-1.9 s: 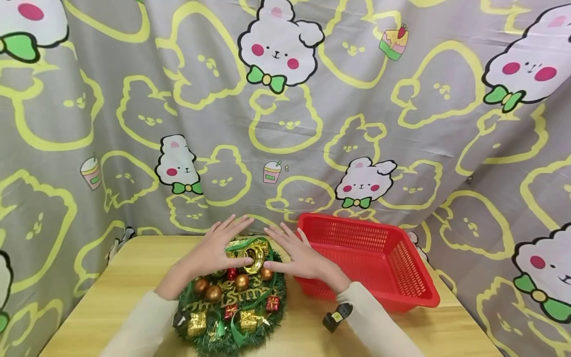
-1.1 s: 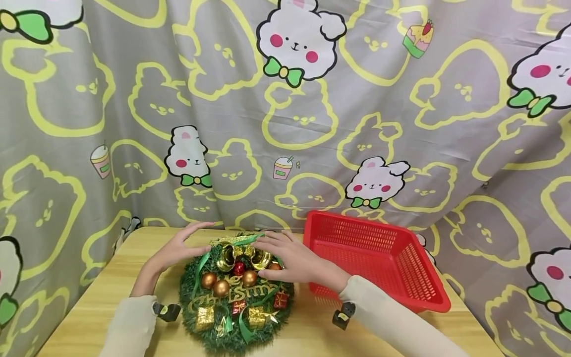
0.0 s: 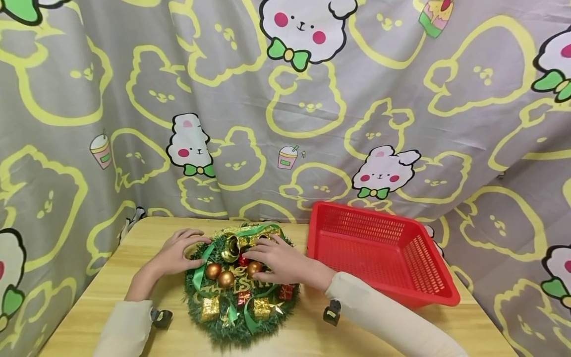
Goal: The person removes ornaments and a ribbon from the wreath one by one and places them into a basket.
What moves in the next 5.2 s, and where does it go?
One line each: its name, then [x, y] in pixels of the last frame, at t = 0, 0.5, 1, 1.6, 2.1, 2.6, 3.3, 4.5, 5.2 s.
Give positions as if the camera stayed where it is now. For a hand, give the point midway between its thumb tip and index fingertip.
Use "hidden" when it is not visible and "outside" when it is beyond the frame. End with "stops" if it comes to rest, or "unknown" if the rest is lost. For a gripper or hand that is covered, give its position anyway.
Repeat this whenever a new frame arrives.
copper-gold ball ornament: [254, 269] [254, 271] [253, 271] [253, 272] [254, 268] [265, 253] [319, 224] [334, 217] [328, 228]
right hand: [247, 268] [249, 275] [250, 276] [249, 276] [251, 271] [264, 257] [316, 227] [332, 218] [327, 228]

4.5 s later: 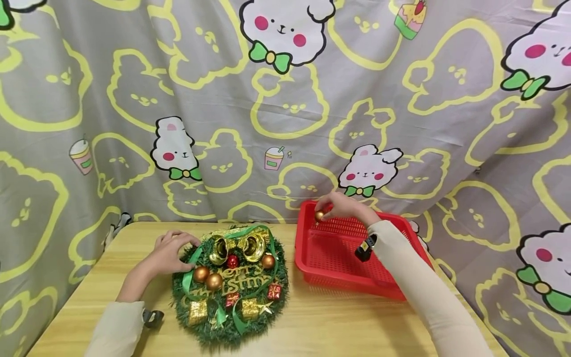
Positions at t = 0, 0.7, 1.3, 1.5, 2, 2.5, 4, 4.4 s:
copper-gold ball ornament: [319, 215] [315, 227] [312, 233] stops
right hand: [319, 217] [315, 227] [313, 234] [313, 235] [315, 235] [315, 231] [212, 277] [210, 286]

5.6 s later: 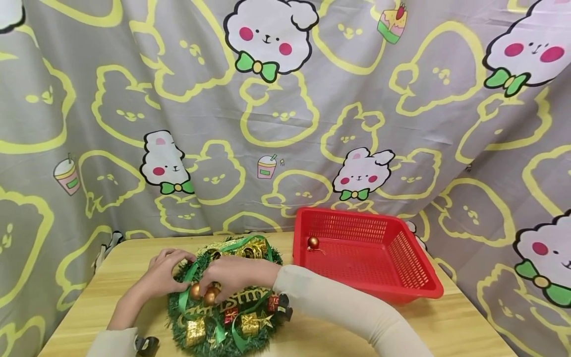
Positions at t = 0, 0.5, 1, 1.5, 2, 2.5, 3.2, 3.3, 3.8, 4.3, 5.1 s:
copper-gold ball ornament: [211, 296] [222, 285] [248, 264] [283, 237] [316, 225] [324, 227] [325, 233] [325, 233] [323, 238] stops
right hand: [206, 303] [219, 291] [246, 270] [282, 242] [315, 228] [324, 229] [324, 235] [324, 236] [323, 240] stops

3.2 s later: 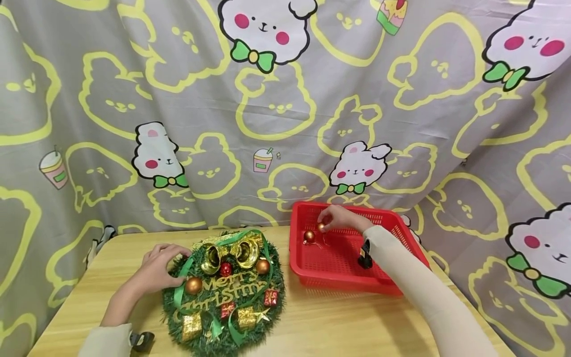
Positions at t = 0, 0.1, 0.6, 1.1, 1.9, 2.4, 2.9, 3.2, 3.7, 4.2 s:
right hand: [321, 229] [321, 230] [319, 235] [319, 237] [317, 236] [308, 225] [272, 239] [261, 259] [257, 270] [260, 271]

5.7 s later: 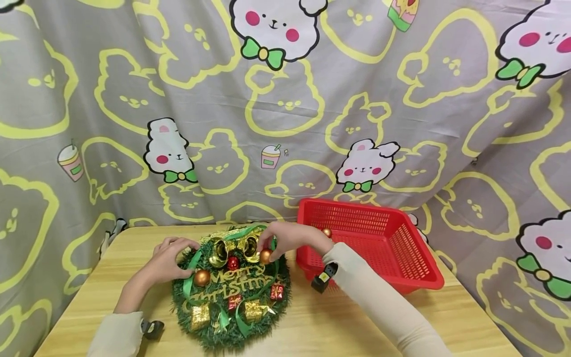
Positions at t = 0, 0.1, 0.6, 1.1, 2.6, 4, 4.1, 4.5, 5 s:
copper-gold ball ornament: [266, 256] [267, 253] [273, 244] [293, 235] [330, 217] [339, 230] stops
right hand: [264, 259] [264, 256] [272, 248] [292, 237] [331, 219] [339, 232] stops

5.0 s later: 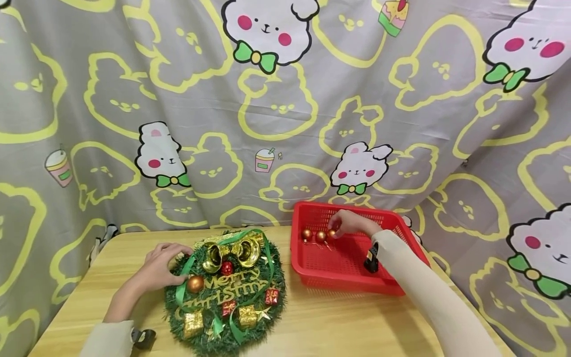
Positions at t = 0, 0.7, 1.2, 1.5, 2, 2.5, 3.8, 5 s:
right hand: [333, 236] [333, 236] [331, 238] [330, 238] [330, 237] [330, 236] [227, 235] [189, 282]

